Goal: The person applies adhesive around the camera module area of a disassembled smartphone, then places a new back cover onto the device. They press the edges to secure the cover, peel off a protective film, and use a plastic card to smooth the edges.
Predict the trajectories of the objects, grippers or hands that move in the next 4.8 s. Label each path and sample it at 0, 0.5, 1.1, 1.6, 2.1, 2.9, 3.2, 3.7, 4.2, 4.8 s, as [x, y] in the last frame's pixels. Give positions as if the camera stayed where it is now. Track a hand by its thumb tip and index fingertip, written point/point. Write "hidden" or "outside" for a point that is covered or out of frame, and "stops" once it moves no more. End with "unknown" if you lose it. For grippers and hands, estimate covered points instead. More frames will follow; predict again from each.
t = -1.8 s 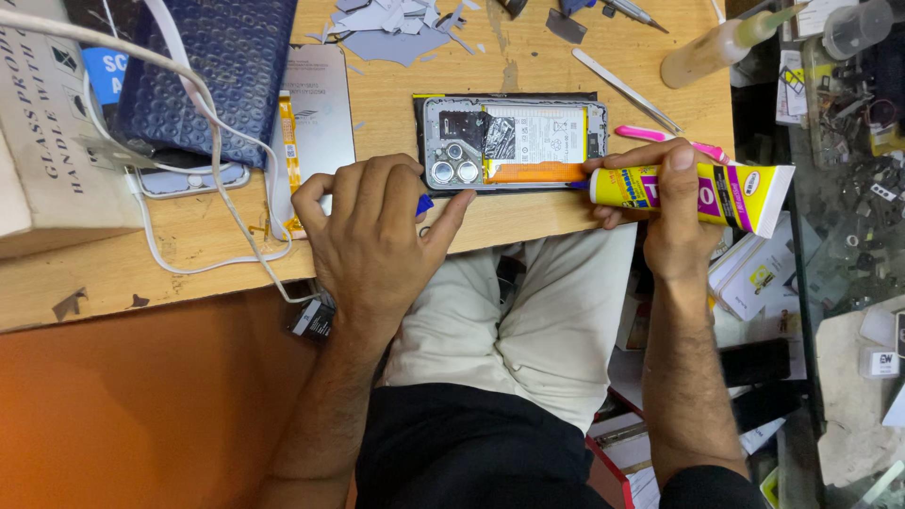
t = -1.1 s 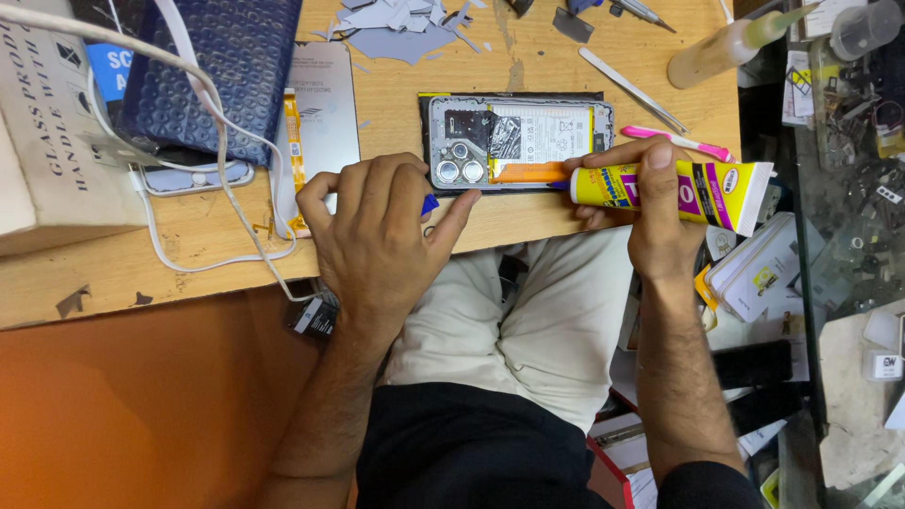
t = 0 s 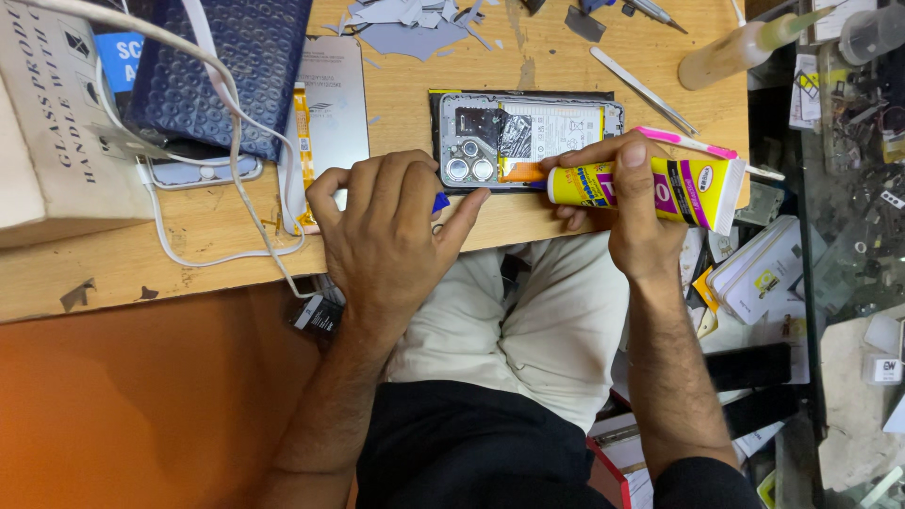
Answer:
yellow T7000 glue tube: [643, 188] [669, 191] [635, 193] [614, 193] [588, 189] [549, 184] [547, 188] [541, 172] [540, 156] [541, 130]
left hand: [484, 192]/[429, 178] [483, 192]/[429, 178] [480, 192]/[429, 179] [478, 196]/[428, 180] [478, 202]/[428, 181] stops
right hand: [637, 147]/[577, 167] [666, 149]/[601, 166] [630, 151]/[574, 168] [605, 152]/[551, 168] [572, 150]/[526, 166] [529, 142]/[486, 162] [525, 148]/[484, 164] [521, 131]/[478, 153] [521, 115]/[481, 135] [523, 80]/[482, 112]

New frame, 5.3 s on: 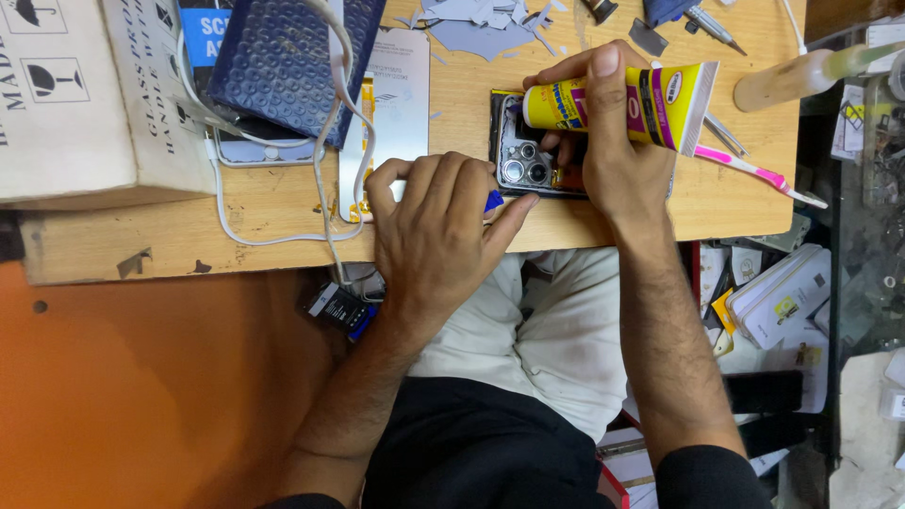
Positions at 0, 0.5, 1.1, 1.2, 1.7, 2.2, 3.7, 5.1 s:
yellow T7000 glue tube: [618, 106] [682, 123] [710, 366] [709, 370] [736, 407] [751, 396] [677, 164] [646, 165]
small blue glue cap: [493, 201] [492, 196] [538, 314] [604, 346] [684, 407] [634, 380] [483, 250] [482, 252]
left hand: [532, 203]/[485, 185] [537, 196]/[483, 185] [572, 313]/[547, 295] [630, 357]/[608, 332] [696, 425]/[699, 395] [648, 396]/[640, 368] [504, 246]/[474, 235] [504, 247]/[475, 234]
right hand: [611, 53]/[555, 86] [684, 72]/[607, 105] [721, 373]/[700, 327] [719, 380]/[691, 333] [746, 418]/[712, 366] [759, 404]/[732, 351] [670, 127]/[611, 142] [636, 125]/[585, 145]

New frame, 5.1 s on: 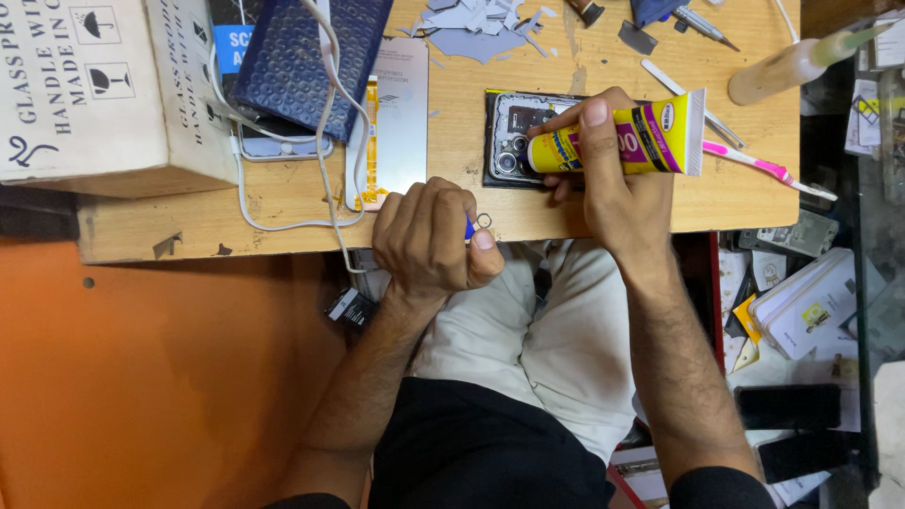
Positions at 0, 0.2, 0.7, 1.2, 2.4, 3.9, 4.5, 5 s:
yellow T7000 glue tube: [617, 141] [615, 134] [606, 125] [621, 138] [615, 144] [635, 107] [644, 120] [668, 142]
small blue glue cap: [468, 229] [469, 229] [469, 230] [469, 230] [466, 225] [462, 218] [458, 216] [456, 201]
left hand: [485, 222]/[463, 215] [485, 222]/[463, 215] [484, 223]/[464, 217] [483, 224]/[463, 218] [484, 220]/[462, 214] [491, 205]/[460, 214] [485, 206]/[459, 208] [482, 199]/[458, 193]
right hand: [600, 102]/[563, 129] [598, 95]/[558, 125] [588, 87]/[551, 117] [604, 100]/[567, 127] [597, 106]/[563, 130] [622, 69]/[572, 102] [635, 85]/[586, 112] [667, 109]/[609, 134]

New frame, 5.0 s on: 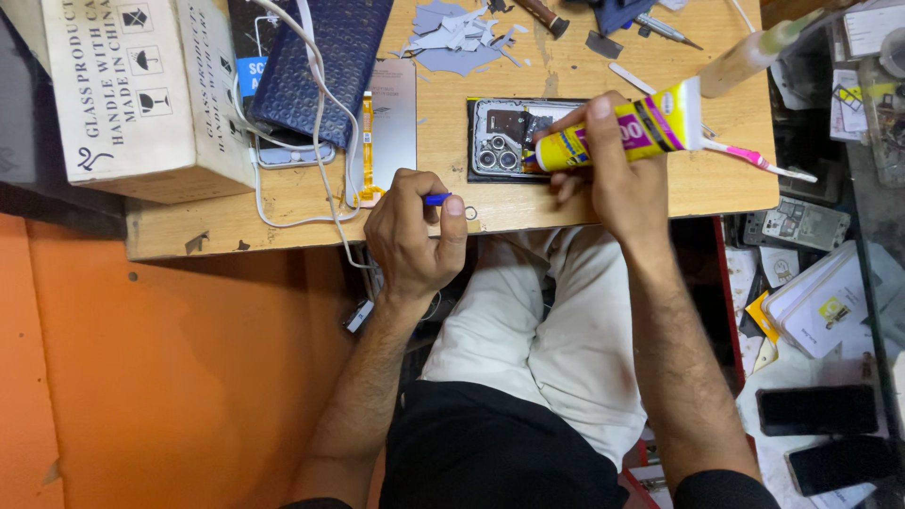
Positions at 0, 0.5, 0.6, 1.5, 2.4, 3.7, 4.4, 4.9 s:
yellow T7000 glue tube: [619, 131] [720, 323] [740, 340] [777, 370] [751, 364] outside hidden hidden
small blue glue cap: [436, 199] [597, 305] [625, 319] [666, 344] [658, 346] hidden hidden hidden
white phone back cover: hidden hidden hidden hidden hidden outside [827, 336] [676, 258]
left hand: [456, 195]/[438, 194] [606, 321]/[600, 288] [636, 337]/[632, 304] [678, 359]/[673, 328] [647, 368]/[651, 334] [598, 349]/[610, 314] [511, 192]/[504, 181] [567, 222]/[553, 163]
right hand: [610, 101]/[569, 132] [714, 328]/[683, 286] [723, 344]/[696, 299] [743, 365]/[712, 324] [669, 359]/[672, 319] outside unknown

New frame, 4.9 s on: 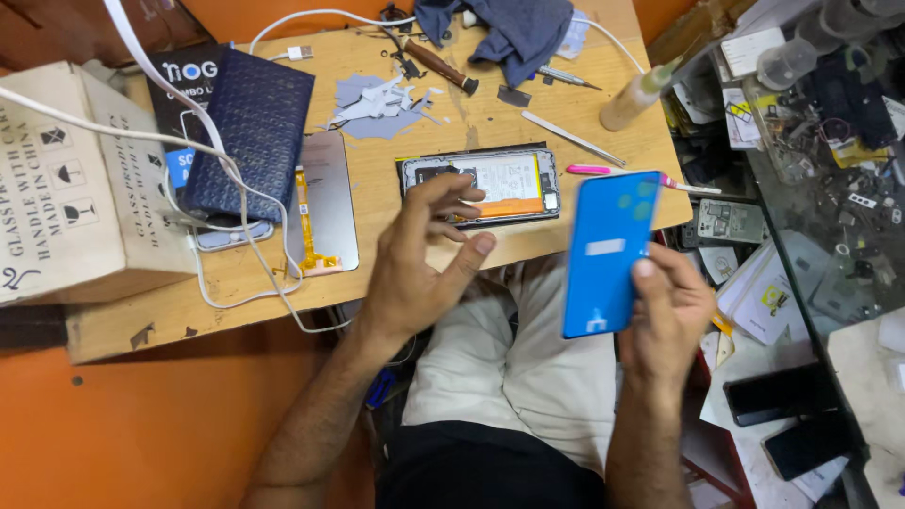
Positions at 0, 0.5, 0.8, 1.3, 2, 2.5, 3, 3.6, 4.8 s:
white phone back cover: [609, 254] [518, 291] [528, 311] [522, 301] [541, 379] [561, 400] [604, 335] [629, 291] [595, 273]
blue protective film: [609, 254] [518, 291] [528, 311] [532, 336] [539, 379] [561, 400] [604, 335] [629, 291] [595, 273]
left hand: [486, 234]/[462, 183] [512, 261]/[490, 199] [517, 280]/[493, 217] [521, 327]/[509, 255] [530, 347]/[516, 288] [549, 364]/[539, 315] [560, 374]/[544, 329] [581, 395]/[579, 367] [588, 372]/[564, 346]
right hand: [651, 273]/[651, 254] [579, 284]/[536, 253] [581, 304]/[513, 279] [511, 355]/[529, 283] [555, 400]/[539, 312] [606, 406]/[549, 330] [668, 334]/[571, 270] [690, 310]/[611, 237] [622, 325]/[577, 236]

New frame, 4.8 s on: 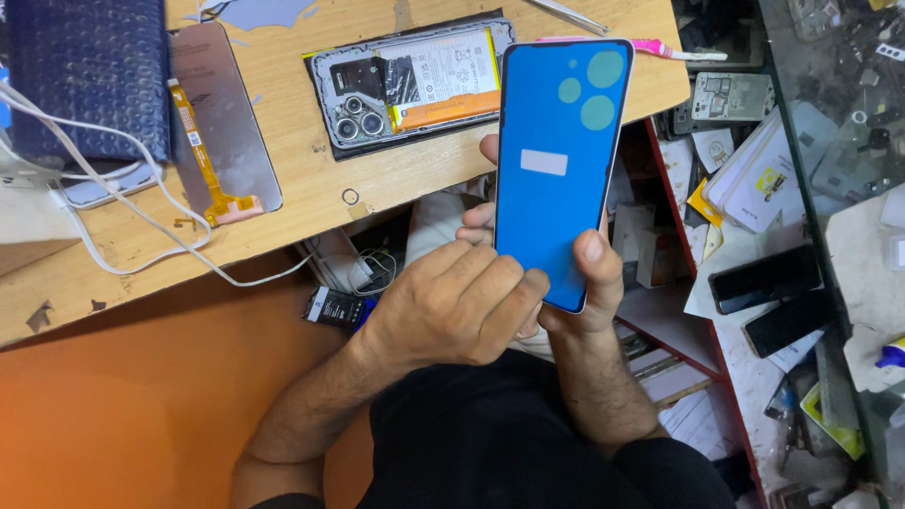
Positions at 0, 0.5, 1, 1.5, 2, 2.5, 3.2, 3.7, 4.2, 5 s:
white phone back cover: [560, 174] [580, 171] [543, 225] [609, 234] [651, 223] [591, 159] [396, 77] [376, 81] stops
blue protective film: [560, 174] [580, 170] [466, 184] [281, 388] [351, 306] [339, 277] hidden hidden hidden hidden
left hand: [553, 294]/[525, 266] [538, 290]/[518, 270] [358, 215]/[322, 215] [224, 318]/[219, 300] [311, 283]/[320, 274] [315, 269]/[318, 253] [332, 189]/[278, 133] [352, 156]/[269, 72] [352, 153]/[274, 79] [351, 151]/[275, 79]
right hand: [591, 236]/[540, 129] [620, 242]/[562, 132] [628, 257]/[505, 202] [711, 244]/[591, 193] [712, 261]/[629, 196] [593, 231]/[597, 153] [436, 144]/[392, 83] [432, 150]/[382, 90] [426, 151]/[380, 94] [424, 148]/[381, 93]

